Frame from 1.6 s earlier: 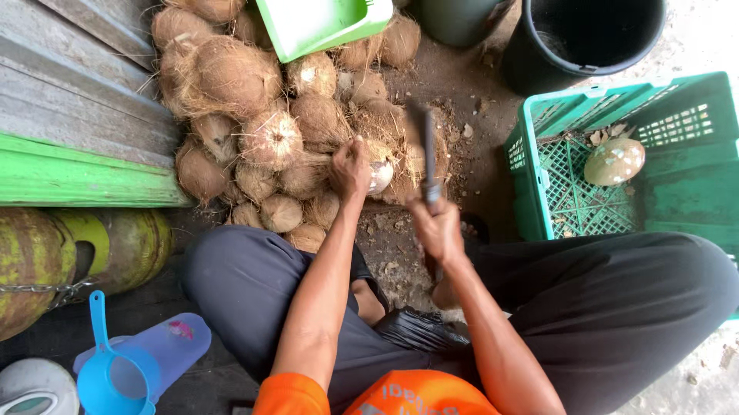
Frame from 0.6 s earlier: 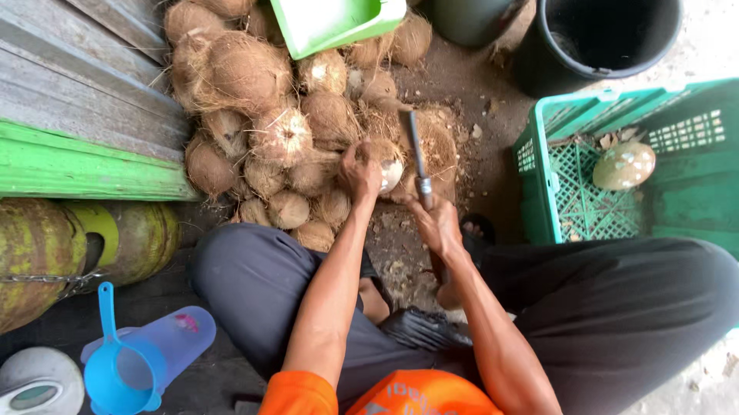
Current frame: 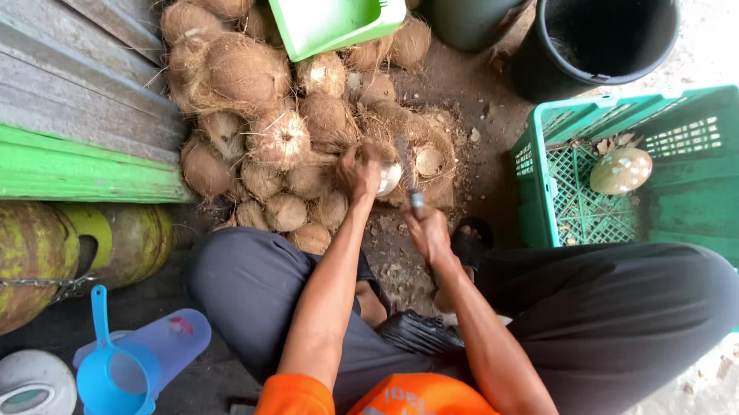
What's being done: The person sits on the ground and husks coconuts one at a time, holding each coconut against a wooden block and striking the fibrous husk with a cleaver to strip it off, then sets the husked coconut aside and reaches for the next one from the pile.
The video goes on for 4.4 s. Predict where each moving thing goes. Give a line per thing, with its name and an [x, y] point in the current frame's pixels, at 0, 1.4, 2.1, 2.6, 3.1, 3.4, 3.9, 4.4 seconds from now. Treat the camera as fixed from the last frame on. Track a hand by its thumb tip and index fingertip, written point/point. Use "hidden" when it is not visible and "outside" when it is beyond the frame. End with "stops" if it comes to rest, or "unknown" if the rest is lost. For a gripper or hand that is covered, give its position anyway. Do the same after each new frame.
cleaver with a wooden handle: [412, 187] [442, 169] [409, 184] [407, 188] [416, 189] [430, 180] [417, 189] [421, 192]
left hand: [365, 143]/[364, 150] [368, 132]/[359, 138] [360, 142]/[366, 153] [362, 143]/[365, 154] [363, 137]/[362, 149] [363, 138]/[359, 146] [361, 138]/[364, 149] [389, 149]/[364, 137]
right hand: [404, 208]/[410, 222] [422, 197]/[430, 217] [401, 204]/[406, 207] [396, 207]/[411, 221] [407, 209]/[417, 226] [414, 199]/[421, 217] [410, 210]/[413, 226] [411, 217]/[421, 232]

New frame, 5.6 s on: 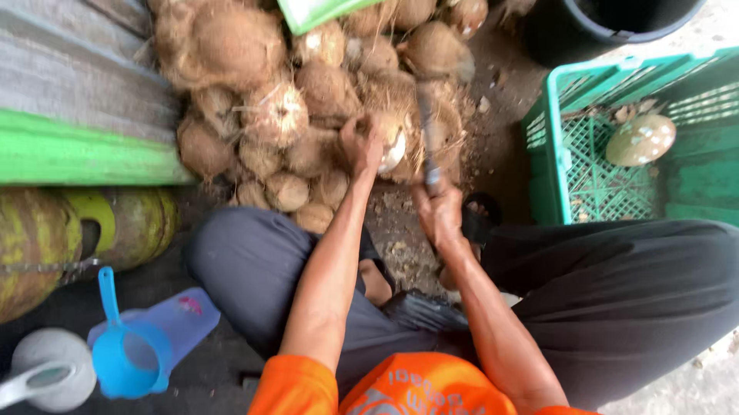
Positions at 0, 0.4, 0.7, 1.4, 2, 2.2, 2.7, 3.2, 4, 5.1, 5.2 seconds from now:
cleaver with a wooden handle: [431, 163] [428, 164] [419, 163] [421, 167] [428, 172] [454, 150] [456, 160] [420, 159] [429, 157] [438, 155] [424, 164]
right hand: [420, 180]/[421, 186] [410, 184]/[421, 200] [407, 185]/[422, 203] [412, 193]/[425, 210] [415, 197]/[432, 215] [430, 178]/[435, 200] [428, 172]/[434, 193] [405, 188]/[418, 207] [416, 183]/[427, 191] [421, 184]/[425, 183] [414, 180]/[420, 191]

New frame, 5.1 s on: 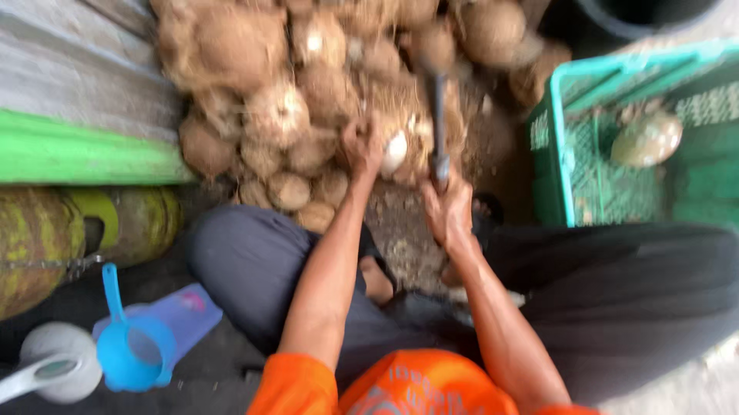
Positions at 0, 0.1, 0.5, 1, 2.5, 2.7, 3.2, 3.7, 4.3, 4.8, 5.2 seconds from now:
cleaver with a wooden handle: [440, 156] [425, 164] [423, 165] [417, 168] [433, 164] [433, 159] [441, 154] [413, 163] [417, 164] [433, 155] [439, 157]
left hand: [376, 117]/[372, 127] [378, 117]/[377, 123] [375, 119]/[366, 122] [370, 122]/[364, 123] [371, 105]/[372, 125] [368, 102]/[367, 121] [368, 104]/[359, 127] [362, 101]/[357, 126] [373, 113]/[357, 115] [370, 109]/[365, 117] [365, 111]/[367, 118]
right hand: [423, 184]/[426, 183] [416, 181]/[422, 191] [413, 188]/[417, 190] [409, 189]/[421, 201] [415, 180]/[422, 200] [416, 183]/[422, 199] [415, 176]/[420, 196] [409, 188]/[410, 201] [407, 192]/[419, 207] [414, 183]/[426, 201] [417, 182]/[428, 203]

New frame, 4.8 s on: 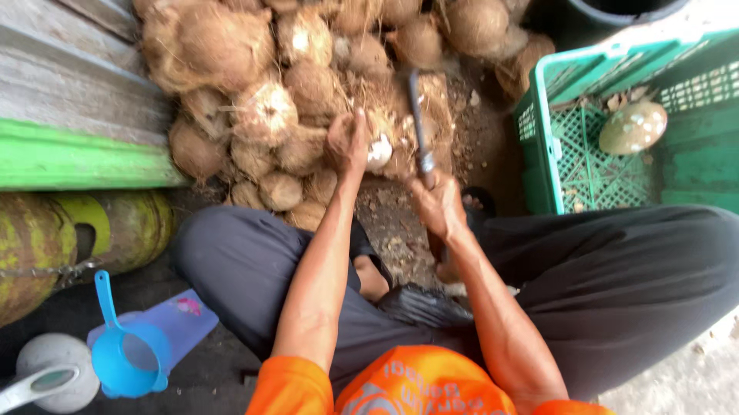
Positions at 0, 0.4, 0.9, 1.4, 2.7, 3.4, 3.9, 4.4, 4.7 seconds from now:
cleaver with a wooden handle: [424, 151] [430, 152] [423, 161] [417, 156] [432, 157] [408, 172] [408, 164] [442, 146] [413, 169]
right hand: [406, 180]/[419, 197] [409, 178]/[420, 199] [409, 169]/[414, 183] [408, 182]/[413, 185] [406, 179]/[415, 197] [397, 191]/[408, 206] [395, 186]/[409, 206] [415, 178]/[421, 193] [395, 187]/[403, 199]

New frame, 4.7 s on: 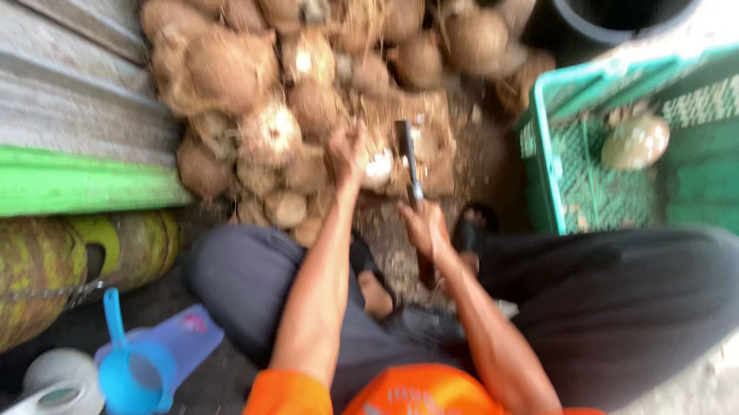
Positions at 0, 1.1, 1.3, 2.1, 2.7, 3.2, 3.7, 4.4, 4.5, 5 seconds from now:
cleaver with a wooden handle: [416, 183] [409, 178] [427, 166] [410, 186] [419, 172] [441, 161] [420, 172] [430, 170] [408, 181] [405, 183]
left hand: [363, 116]/[359, 134] [361, 130]/[356, 141] [359, 132]/[356, 145] [357, 129]/[354, 137] [368, 121]/[360, 137] [362, 122]/[360, 135] [358, 124]/[358, 144] [361, 128]/[358, 135] [359, 130]/[359, 144] [357, 139]/[349, 140]
right hand: [397, 201]/[406, 213] [401, 197]/[415, 207] [413, 191]/[422, 200] [401, 210]/[416, 224] [403, 199]/[419, 219] [412, 185]/[423, 207] [408, 187]/[411, 199] [412, 195]/[409, 200] [398, 208]/[410, 226] [395, 208]/[410, 222]

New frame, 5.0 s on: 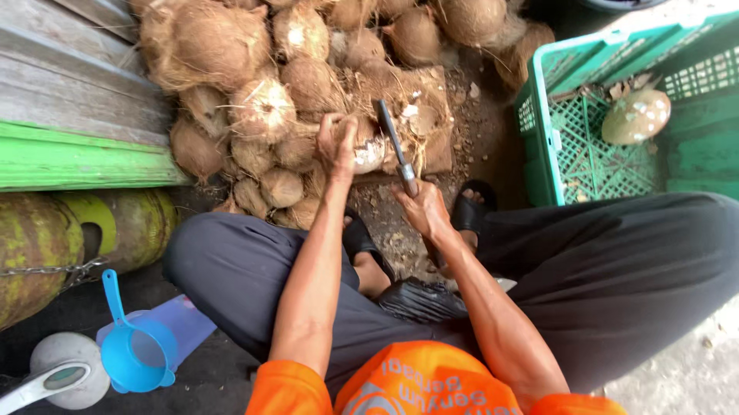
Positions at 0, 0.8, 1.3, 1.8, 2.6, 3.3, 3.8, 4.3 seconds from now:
cleaver with a wooden handle: [403, 163] [431, 153] [401, 165] [396, 161] [405, 162] [403, 163] [414, 160] [400, 163]
left hand: [353, 118]/[346, 121] [358, 105]/[363, 101] [340, 108]/[344, 114] [341, 125]/[336, 120] [350, 109]/[352, 119] [350, 114]/[357, 124] [360, 113]/[360, 120] [342, 118]/[344, 131]
right hand: [393, 188]/[409, 202] [408, 164]/[416, 185] [389, 185]/[402, 202] [392, 190]/[402, 202] [407, 186]/[406, 197] [406, 189]/[399, 194] [400, 180]/[413, 197] [389, 190]/[400, 205]

